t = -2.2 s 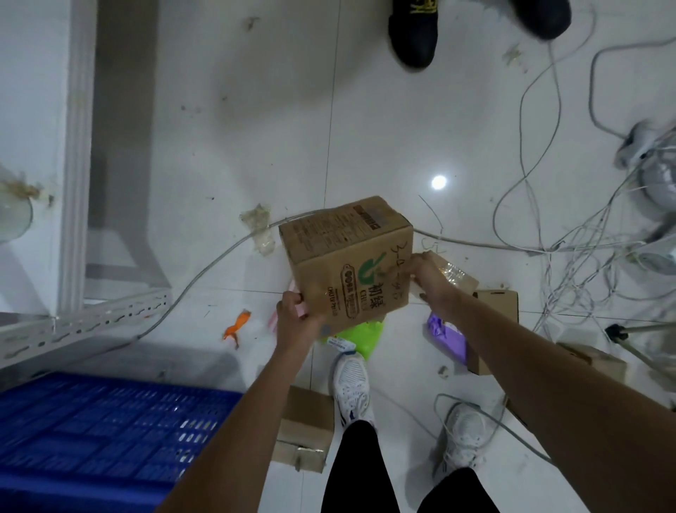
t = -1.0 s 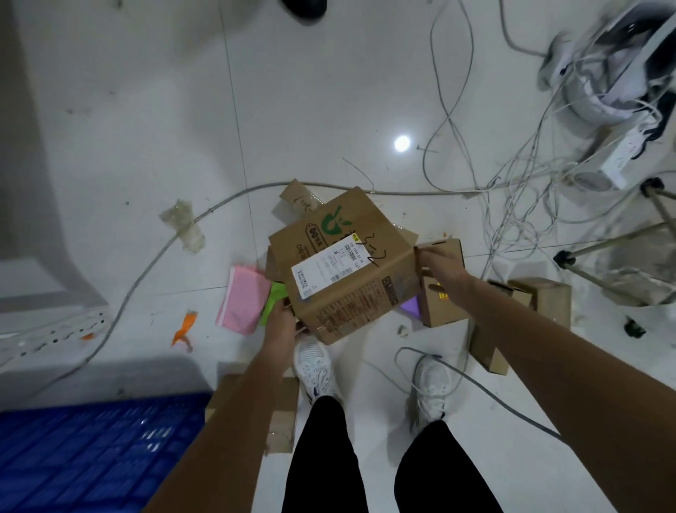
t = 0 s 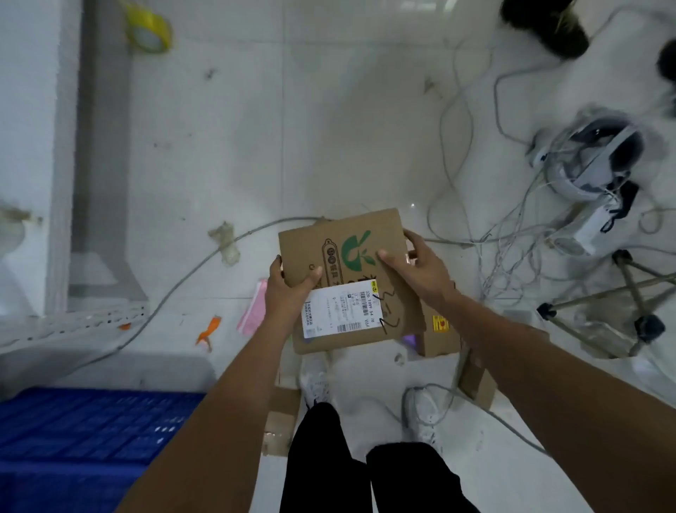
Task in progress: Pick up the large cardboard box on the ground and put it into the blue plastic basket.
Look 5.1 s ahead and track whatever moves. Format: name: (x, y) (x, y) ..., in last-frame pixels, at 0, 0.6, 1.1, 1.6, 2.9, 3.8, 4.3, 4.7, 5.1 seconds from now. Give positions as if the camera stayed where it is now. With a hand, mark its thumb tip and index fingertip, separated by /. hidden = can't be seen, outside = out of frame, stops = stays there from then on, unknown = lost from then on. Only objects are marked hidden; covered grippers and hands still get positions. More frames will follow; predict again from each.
large cardboard box with green logo: (349, 280) (293, 285) outside hidden outside outside outside outside outside
left hand: (321, 267)/(289, 256) outside unknown

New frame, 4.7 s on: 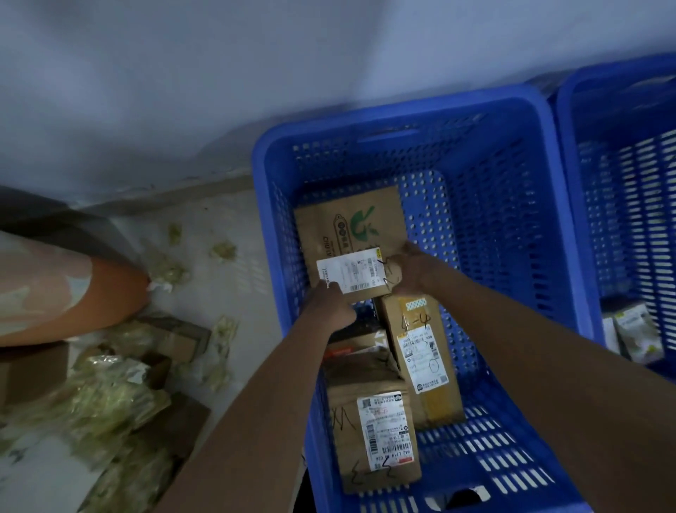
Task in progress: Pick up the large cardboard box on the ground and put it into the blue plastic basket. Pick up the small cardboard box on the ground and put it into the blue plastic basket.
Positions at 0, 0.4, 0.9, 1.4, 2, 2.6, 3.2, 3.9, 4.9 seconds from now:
large cardboard box with green logo: (352, 243) (370, 259) stops
left hand: (347, 312)/(337, 288) (407, 263)/(373, 232) unknown
right hand: (390, 288)/(386, 251) (508, 283)/(534, 211) unknown

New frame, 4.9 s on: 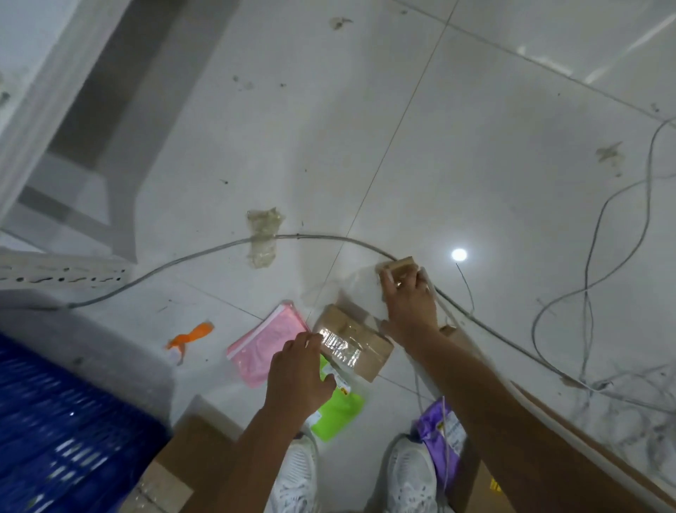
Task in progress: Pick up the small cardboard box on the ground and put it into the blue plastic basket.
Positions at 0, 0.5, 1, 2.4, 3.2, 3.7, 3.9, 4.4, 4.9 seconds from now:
small narrow cardboard box with yellow sticker: (401, 277) (379, 304) (362, 315) hidden hidden hidden hidden outside outside
left hand: (333, 369)/(322, 332) (331, 372)/(323, 335) (300, 388)/(288, 346) unknown
right hand: (387, 316)/(390, 272) (381, 347)/(368, 272) (337, 368)/(345, 274) unknown

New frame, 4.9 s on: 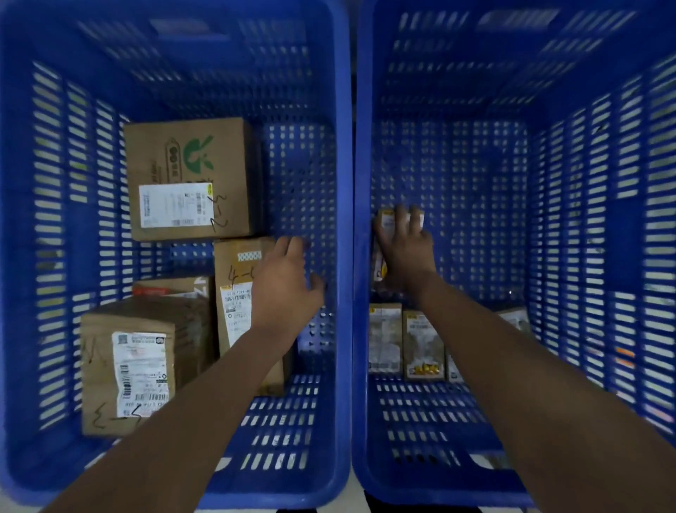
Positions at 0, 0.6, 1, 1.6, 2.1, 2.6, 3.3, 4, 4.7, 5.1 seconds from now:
small narrow cardboard box with yellow sticker: (391, 245) (383, 267) stops
left hand: (314, 274)/(309, 248) (317, 281)/(313, 254) (309, 188)/(284, 119) unknown
right hand: (378, 286)/(381, 215) (376, 321)/(378, 288) (554, 318)/(570, 260) unknown

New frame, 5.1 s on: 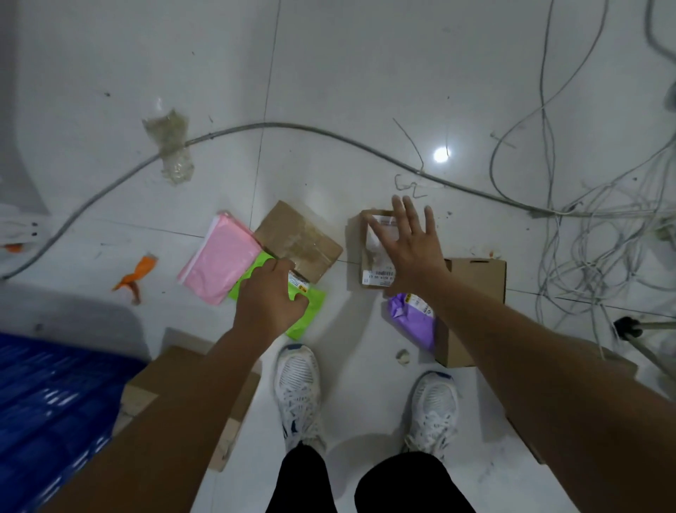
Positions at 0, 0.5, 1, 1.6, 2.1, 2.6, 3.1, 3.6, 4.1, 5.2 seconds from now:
small taped cardboard box with yellow sticker: (381, 249) (373, 315) hidden hidden hidden hidden hidden outside outside outside
left hand: (300, 293)/(289, 266) (268, 352)/(256, 317) unknown
right hand: (381, 289)/(375, 212) (378, 362)/(364, 263) unknown

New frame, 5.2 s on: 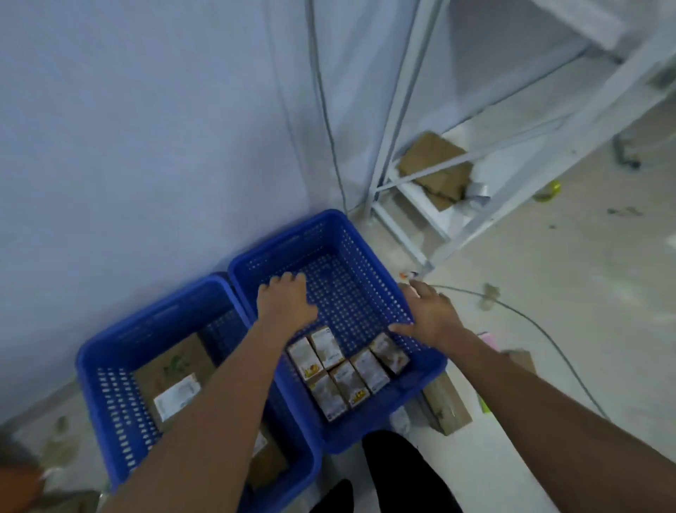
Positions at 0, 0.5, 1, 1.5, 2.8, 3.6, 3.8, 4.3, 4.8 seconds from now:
small cardboard box with red-stamped white label: (520, 362) (520, 362) (520, 362) (520, 362) (519, 367) (535, 422) (533, 421) (594, 444) outside
left hand: (314, 303)/(302, 277) (627, 344)/(593, 302) outside outside (501, 409)/(497, 393) (511, 416)/(499, 403) (509, 410)/(503, 396) (530, 409)/(519, 396) (642, 330)/(622, 301)
right hand: (394, 326)/(407, 281) outside outside outside (514, 385)/(534, 373) (543, 432)/(562, 435) (533, 447)/(540, 402) (591, 471)/(599, 419) outside

